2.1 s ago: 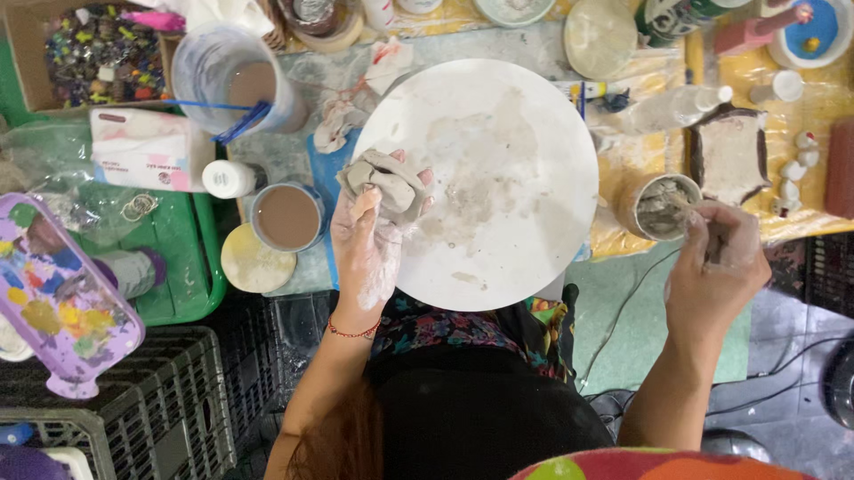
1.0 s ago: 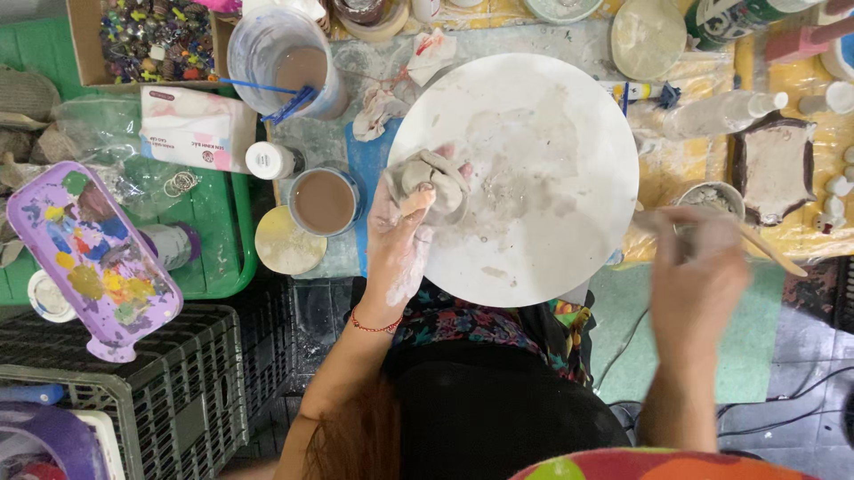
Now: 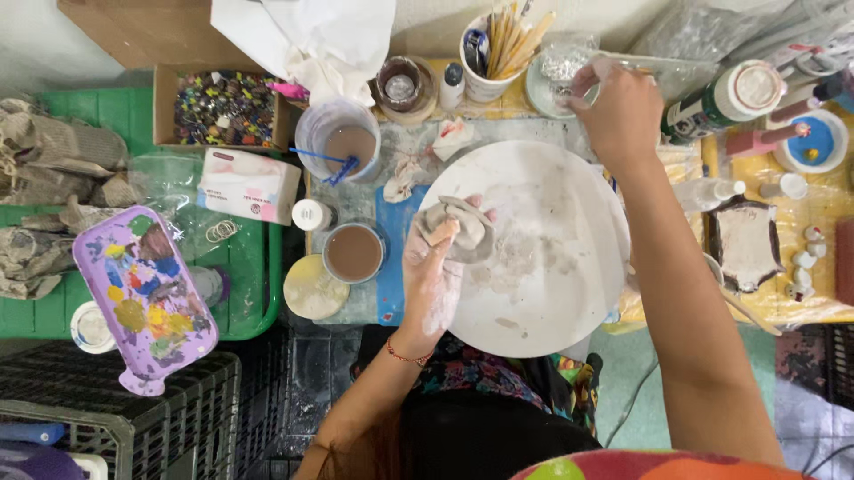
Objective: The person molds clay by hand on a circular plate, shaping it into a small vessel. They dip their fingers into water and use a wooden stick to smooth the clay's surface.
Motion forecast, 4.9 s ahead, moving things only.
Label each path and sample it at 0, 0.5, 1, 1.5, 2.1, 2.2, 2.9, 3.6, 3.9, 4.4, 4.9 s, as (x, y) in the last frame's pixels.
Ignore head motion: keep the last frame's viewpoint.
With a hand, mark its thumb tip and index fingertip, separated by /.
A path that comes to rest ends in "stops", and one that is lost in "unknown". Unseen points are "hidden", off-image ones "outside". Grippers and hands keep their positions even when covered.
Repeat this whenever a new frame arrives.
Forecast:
grey clay lump: (459, 227) (477, 226) (494, 221) (526, 237) (507, 262) (517, 263) (495, 257) (531, 265) (577, 224) (572, 227) (532, 248)
left hand: (450, 228)/(452, 211) (472, 229)/(472, 189) (462, 235)/(476, 179) (459, 197)/(512, 145) (476, 213)/(524, 163) (487, 230)/(535, 174) (468, 198)/(486, 243) (503, 251)/(553, 243) (472, 241)/(469, 147) (487, 220)/(515, 142) (513, 211)/(517, 227)
right hand: (571, 97)/(581, 87) (577, 100)/(577, 87) (489, 246)/(497, 176) (529, 240)/(522, 202) (506, 259)/(562, 191) (505, 273)/(554, 187) (623, 308)/(641, 224) (574, 233)/(560, 168) (590, 199)/(577, 184) (604, 200)/(592, 183) (519, 251)/(557, 224)

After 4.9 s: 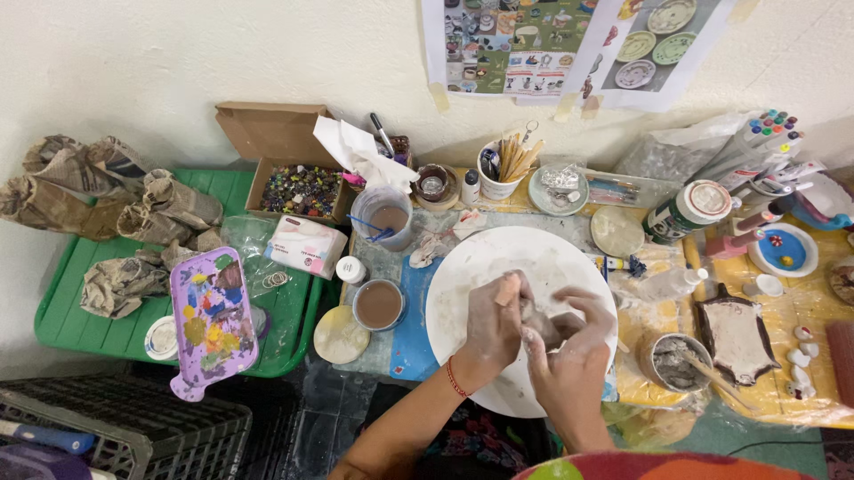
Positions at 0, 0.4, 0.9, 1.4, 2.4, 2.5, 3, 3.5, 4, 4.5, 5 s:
grey clay lump: (534, 320) (525, 327) (589, 311) (589, 335) (534, 330) (527, 329) (522, 335) (518, 340) (527, 344) (544, 344) (509, 338)
left hand: (516, 283)/(522, 302) (511, 274)/(512, 311) (527, 280)/(524, 272) (480, 253)/(551, 248) (471, 276)/(530, 240) (477, 307)/(502, 248) (446, 281)/(495, 233) (503, 288)/(520, 246) (510, 309)/(536, 257) (486, 309)/(512, 228) (456, 296)/(492, 232)
right hand: (524, 325)/(556, 304) (533, 332)/(529, 336) (594, 302)/(580, 287) (602, 311)/(574, 334) (455, 330)/(497, 254) (506, 267)/(550, 197) (501, 275)/(540, 206) (532, 305)/(569, 239) (559, 325)/(591, 250) (531, 311)/(611, 238) (480, 324)/(509, 260)

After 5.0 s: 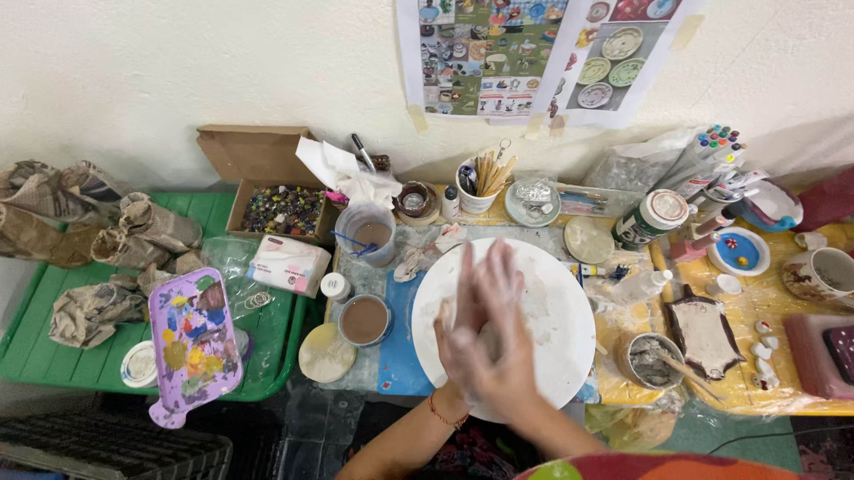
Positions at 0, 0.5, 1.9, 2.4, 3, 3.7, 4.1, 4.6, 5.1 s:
grey clay lump: (488, 341) (516, 326) (504, 319) (519, 323) (500, 345) (529, 348) (550, 349) (531, 358) (534, 374)
left hand: (437, 302)/(470, 240) (454, 360)/(496, 276) (459, 268)/(508, 226) (477, 288)/(536, 255) (477, 292)/(539, 271) (506, 327)/(531, 290) (530, 347)/(557, 296) (504, 322)/(531, 305) (514, 329)/(564, 301)
right hand: (461, 329)/(486, 266) (523, 283)/(574, 222) (511, 311)/(530, 263) (557, 299)/(550, 255) (549, 328)/(547, 288) (530, 368)/(536, 311) (568, 315)/(600, 268) (530, 359)/(544, 312) (536, 357)/(571, 322)

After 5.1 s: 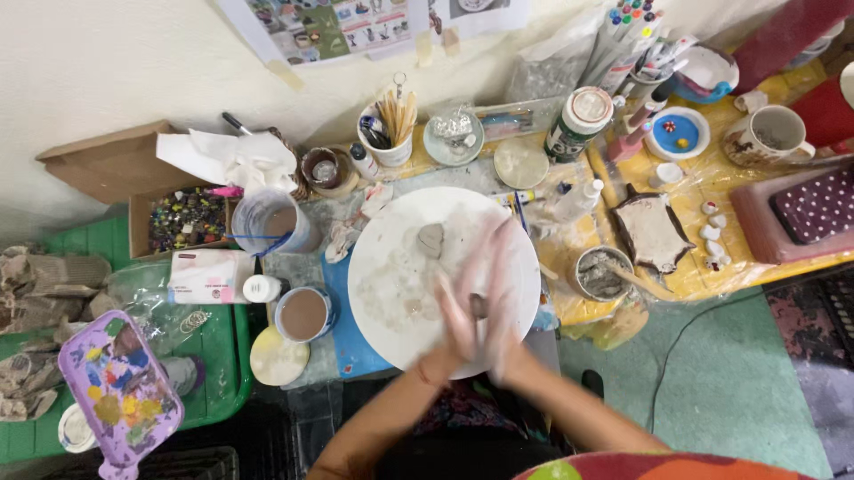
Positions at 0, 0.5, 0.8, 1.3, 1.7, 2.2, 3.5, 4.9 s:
grey clay lump: (478, 307) (488, 302) (490, 308) (480, 304) (491, 308) (485, 314) (419, 298) (257, 350)
left hand: (435, 274)/(494, 223) (456, 300)/(508, 261) (451, 297)/(501, 322) (420, 290)/(482, 256) (357, 299)/(378, 228) (395, 303)/(415, 245) (350, 312)/(367, 277) (261, 343)/(237, 323)
right hand: (479, 288)/(514, 240) (548, 288)/(547, 213) (626, 284)/(599, 228) (476, 325)/(491, 274) (482, 322)/(492, 295) (478, 325)/(488, 299) (417, 312)/(405, 295) (305, 300)/(298, 283)

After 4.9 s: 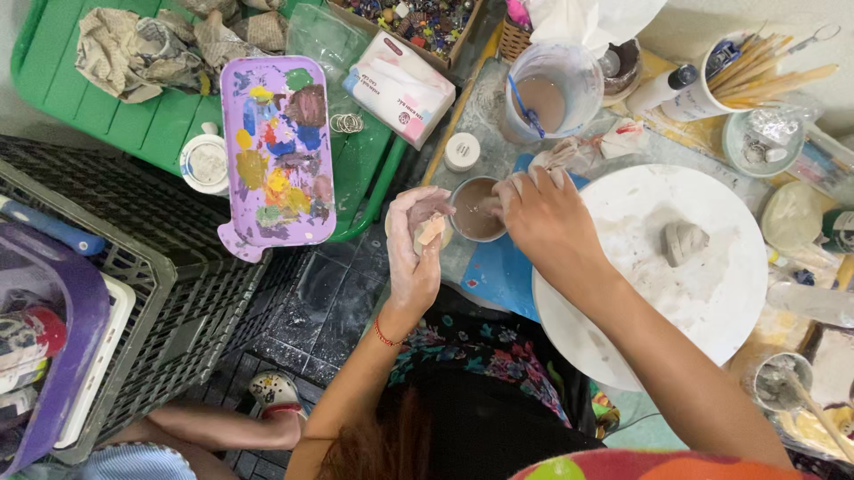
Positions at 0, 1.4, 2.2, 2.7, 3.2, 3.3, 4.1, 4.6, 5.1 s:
grey clay lump: (434, 232) (619, 339) (671, 356) (635, 347) hidden hidden hidden hidden (641, 351)
clear plastic spray bottle: (811, 301) (811, 301) (811, 301) (837, 373) (731, 405) (709, 388) (697, 377) (697, 379) (750, 382)
left hand: (440, 228)/(430, 189) (655, 327)/(693, 302) (683, 363)/(646, 357) (676, 376)/(641, 358) (651, 387)/(667, 331) (648, 381)/(665, 328) (644, 379)/(654, 323) (650, 376)/(658, 323) (670, 388)/(680, 339)
right hand: (499, 211)/(506, 188) (599, 342)/(622, 320) (824, 346)/outside outside (812, 436)/(746, 436) (791, 406)/(722, 417) (752, 377)/(701, 389) (751, 383)/(697, 396) outside/(786, 405)

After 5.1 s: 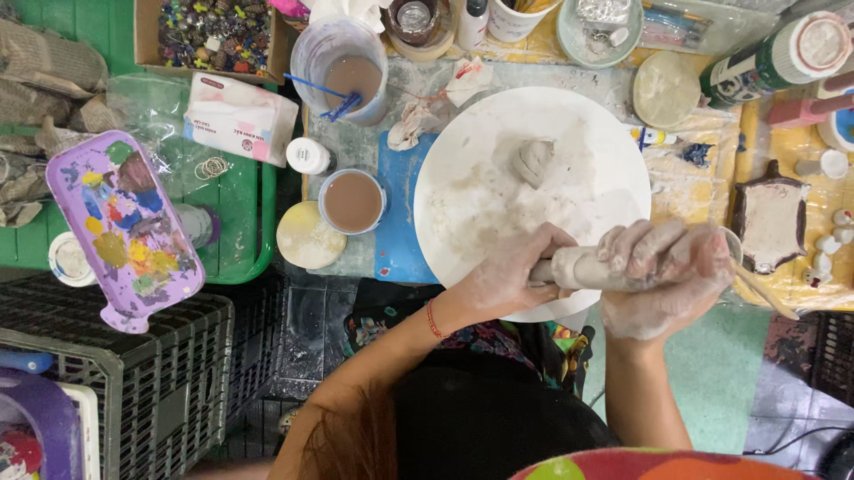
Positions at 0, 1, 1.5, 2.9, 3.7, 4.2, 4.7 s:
grey clay lump: (540, 272) (541, 266) (521, 282) (495, 257) (501, 264) (532, 277) (537, 290)
creased grey clay piece: (532, 161) (532, 161) (532, 161) (532, 161) (577, 163) (565, 181) (568, 173)
clear plastic spray bottle: (634, 267) (794, 240) (732, 205) (740, 194) stops
left hand: (575, 298)/(571, 247) (560, 274)/(551, 276) (567, 308)/(520, 291) (484, 220)/(494, 271) (499, 237)/(498, 281) (564, 299)/(573, 285) (573, 317)/(552, 303)
right hand: (724, 249)/(667, 277) outside (765, 152)/(753, 151) (555, 199)/(573, 153) (556, 161)/(579, 155) (548, 168)/(561, 168) (557, 174)/(556, 150)

